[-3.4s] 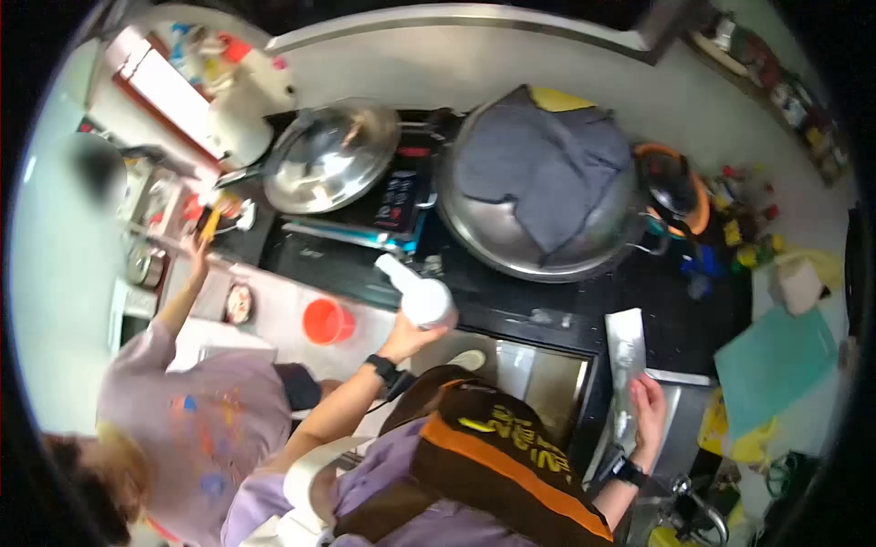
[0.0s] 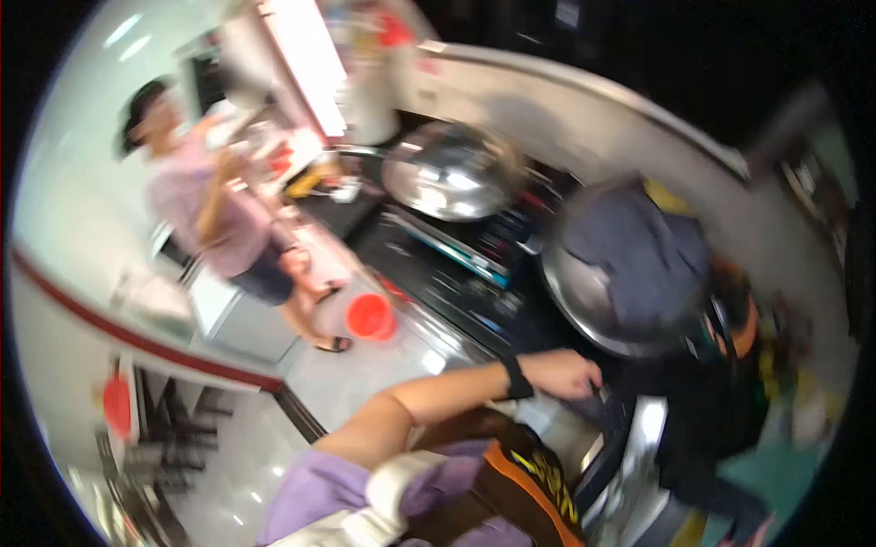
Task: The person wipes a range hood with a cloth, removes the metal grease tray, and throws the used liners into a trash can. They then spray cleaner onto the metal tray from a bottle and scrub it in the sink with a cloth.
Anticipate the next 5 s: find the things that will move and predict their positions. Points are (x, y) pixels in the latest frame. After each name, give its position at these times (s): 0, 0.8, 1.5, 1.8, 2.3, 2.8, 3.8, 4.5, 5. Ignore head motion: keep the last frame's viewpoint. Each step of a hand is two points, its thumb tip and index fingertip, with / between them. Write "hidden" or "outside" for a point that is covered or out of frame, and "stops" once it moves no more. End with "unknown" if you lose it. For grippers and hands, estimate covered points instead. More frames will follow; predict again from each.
long metal grease tray: (635, 465) (635, 516) (642, 503) (645, 503) (637, 520) (609, 542) (631, 523) (601, 543) (578, 545)
gray and blue cloth: (719, 492) (661, 464) (642, 534) (652, 509) (642, 536) outside outside outside outside
left hand: (588, 396)/(595, 386) (643, 406)/(648, 396) (640, 403)/(651, 398) (640, 404)/(653, 399) (643, 408)/(657, 402) (643, 409)/(654, 403) (643, 407)/(655, 401) (644, 405)/(655, 398) (639, 398)/(650, 385)

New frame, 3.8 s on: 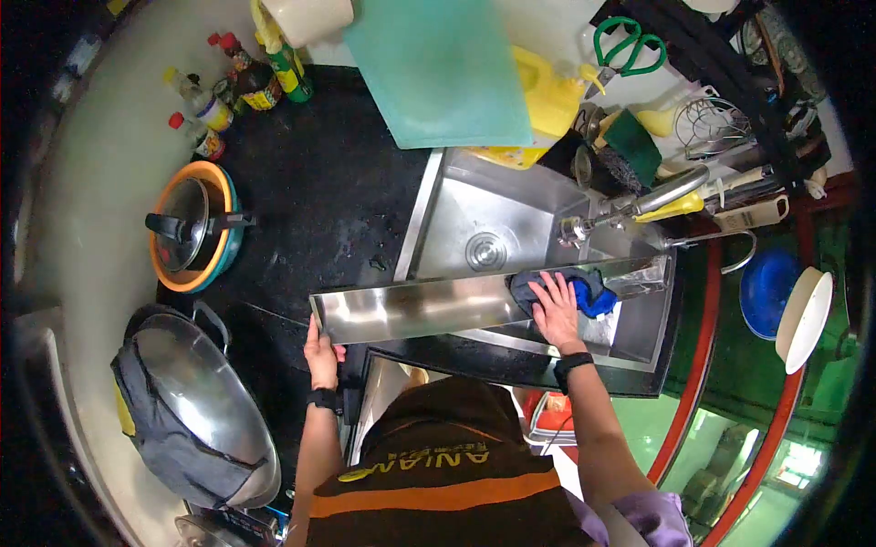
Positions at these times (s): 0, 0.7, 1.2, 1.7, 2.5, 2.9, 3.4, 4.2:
long metal grease tray: (486, 301) (521, 302) (529, 294) (524, 295) (536, 298) (526, 303) (523, 308) (525, 291)
gray and blue cloth: (564, 291) (588, 292) (653, 278) (662, 273) (657, 288) (629, 297) (639, 302) (639, 271)
right hand: (532, 305)/(529, 283) (548, 310)/(558, 287) (631, 276)/(646, 266) (658, 265)/(669, 257) (647, 277)/(652, 277) (629, 293)/(638, 296) (639, 294)/(650, 298) (622, 274)/(645, 254)

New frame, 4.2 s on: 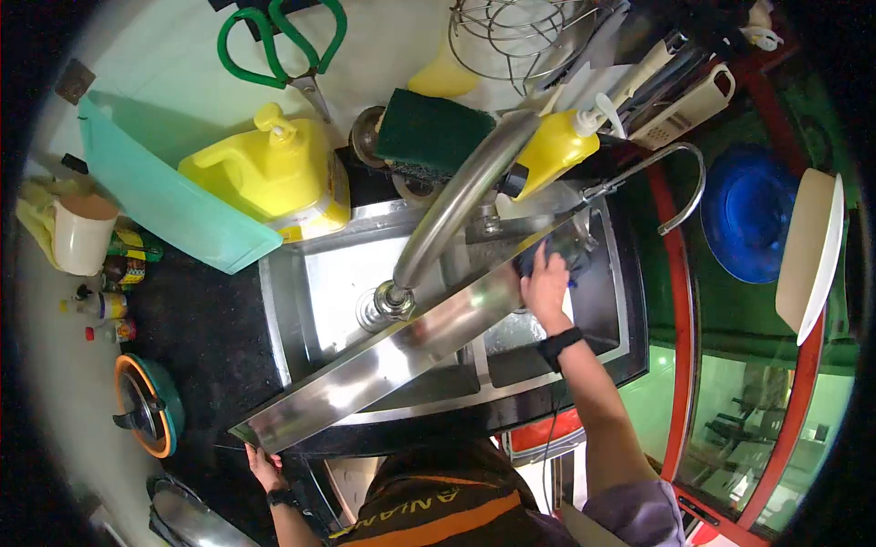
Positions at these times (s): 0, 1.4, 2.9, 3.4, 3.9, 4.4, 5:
long metal grease tray: (427, 339) (419, 354) (339, 395) (321, 406) (317, 404) (305, 419) (320, 406)
gray and blue cloth: (550, 260) (508, 306) (267, 440) (253, 443) (259, 442) (258, 444) (252, 444)
right hand: (531, 272)/(549, 236) (472, 298)/(478, 287) (254, 448)/(242, 446) (245, 438)/(234, 434) (249, 442)/(239, 439) stops

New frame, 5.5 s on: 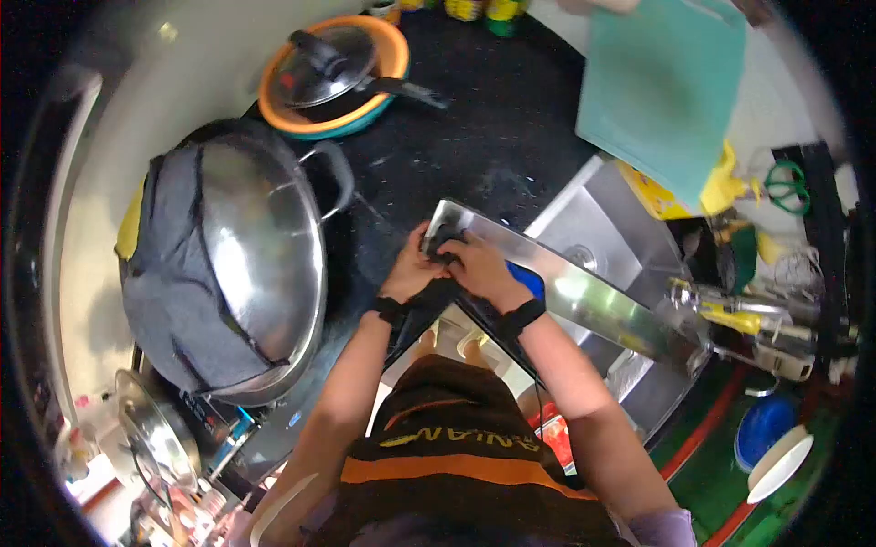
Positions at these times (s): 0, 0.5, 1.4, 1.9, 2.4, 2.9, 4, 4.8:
long metal grease tray: (572, 287) (587, 299) (586, 306) (578, 305) (570, 308) (569, 311) (567, 312) (588, 305)
gray and blue cloth: (479, 263) (587, 307) (637, 330) (657, 346) (651, 336) (695, 378) (666, 357) (613, 314)
left hand: (446, 259)/(432, 220) (438, 234)/(432, 214) (436, 231)/(434, 216) (432, 227)/(427, 211) (429, 228)/(421, 211) (423, 225)/(416, 210) (425, 223)/(415, 207) (436, 233)/(433, 214)
right hand: (455, 260)/(448, 250) (578, 322)/(569, 305) (637, 330)/(643, 319) (674, 342)/(692, 344) (647, 332)/(668, 330) (715, 385)/(720, 380) (685, 358)/(691, 363) (608, 321)/(622, 301)

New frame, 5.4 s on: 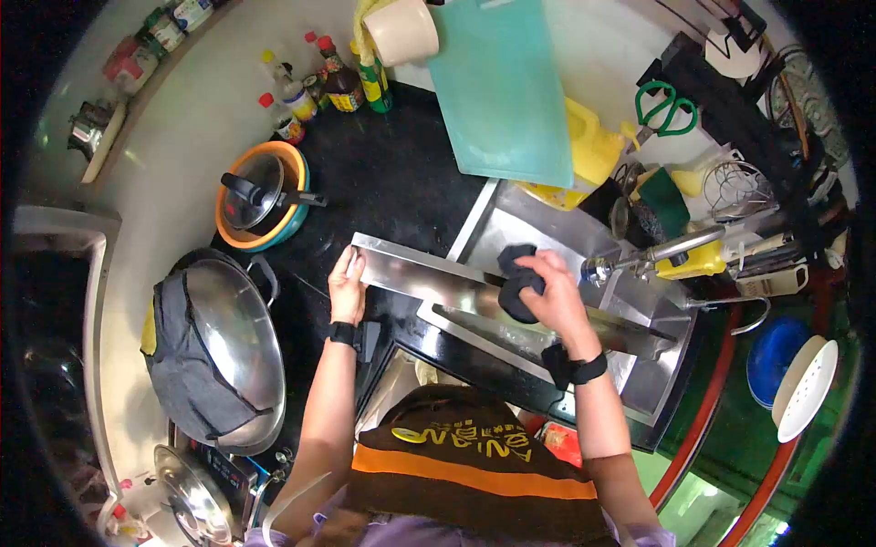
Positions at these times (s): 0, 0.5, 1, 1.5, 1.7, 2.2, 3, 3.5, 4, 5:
long metal grease tray: (500, 301) (514, 264) (546, 212) (704, 192) (657, 113) (439, 256) (413, 312) (472, 266) (472, 253) (448, 239)
gray and blue cloth: (520, 282) (576, 284) (631, 316) (700, 193) (636, 244) (505, 284) (512, 258) (512, 251) (562, 254) (544, 281)
left hand: (360, 257)/(357, 240) (398, 173)/(396, 150) outside unknown
right hand: (532, 286)/(526, 259) (578, 299)/(595, 266) (640, 300)/(662, 286) (722, 183)/(774, 154) (641, 225)/(691, 220) (475, 298)/(503, 265) (527, 253)/(534, 209) (486, 293)/(491, 261) (544, 250)/(545, 238) (558, 275)/(561, 281)

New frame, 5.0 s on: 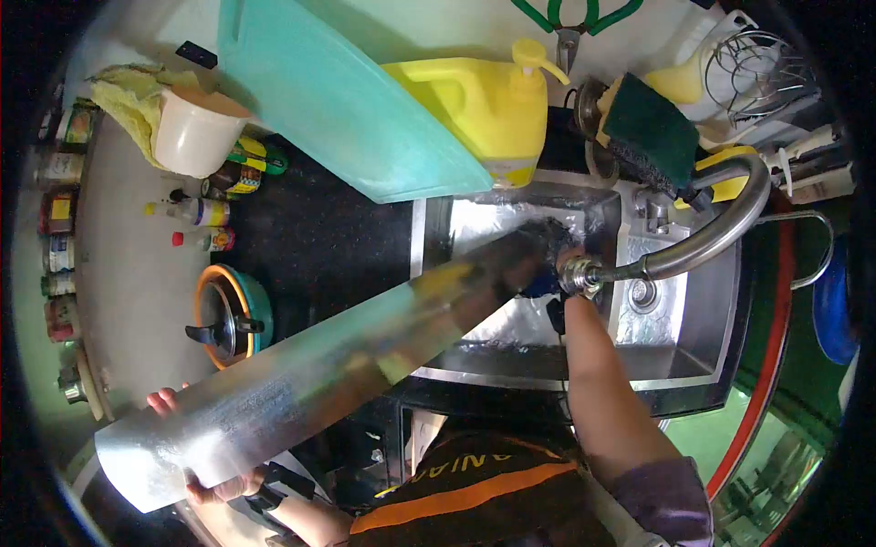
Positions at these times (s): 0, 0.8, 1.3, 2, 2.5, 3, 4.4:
long metal grease tray: (356, 349) (349, 361) (371, 336) (295, 406) hidden (112, 347) hidden
gray and blue cloth: (545, 257) (412, 307) (556, 242) (456, 288) hidden (509, 259) hidden
left hand: (186, 484)/(153, 400) (204, 487)/(179, 386) (213, 473)/(184, 388) (170, 496)/(139, 370) unknown
right hand: (558, 244)/(565, 248) (431, 301)/(406, 289) (559, 216)/(562, 213) (463, 304)/(462, 285) unknown

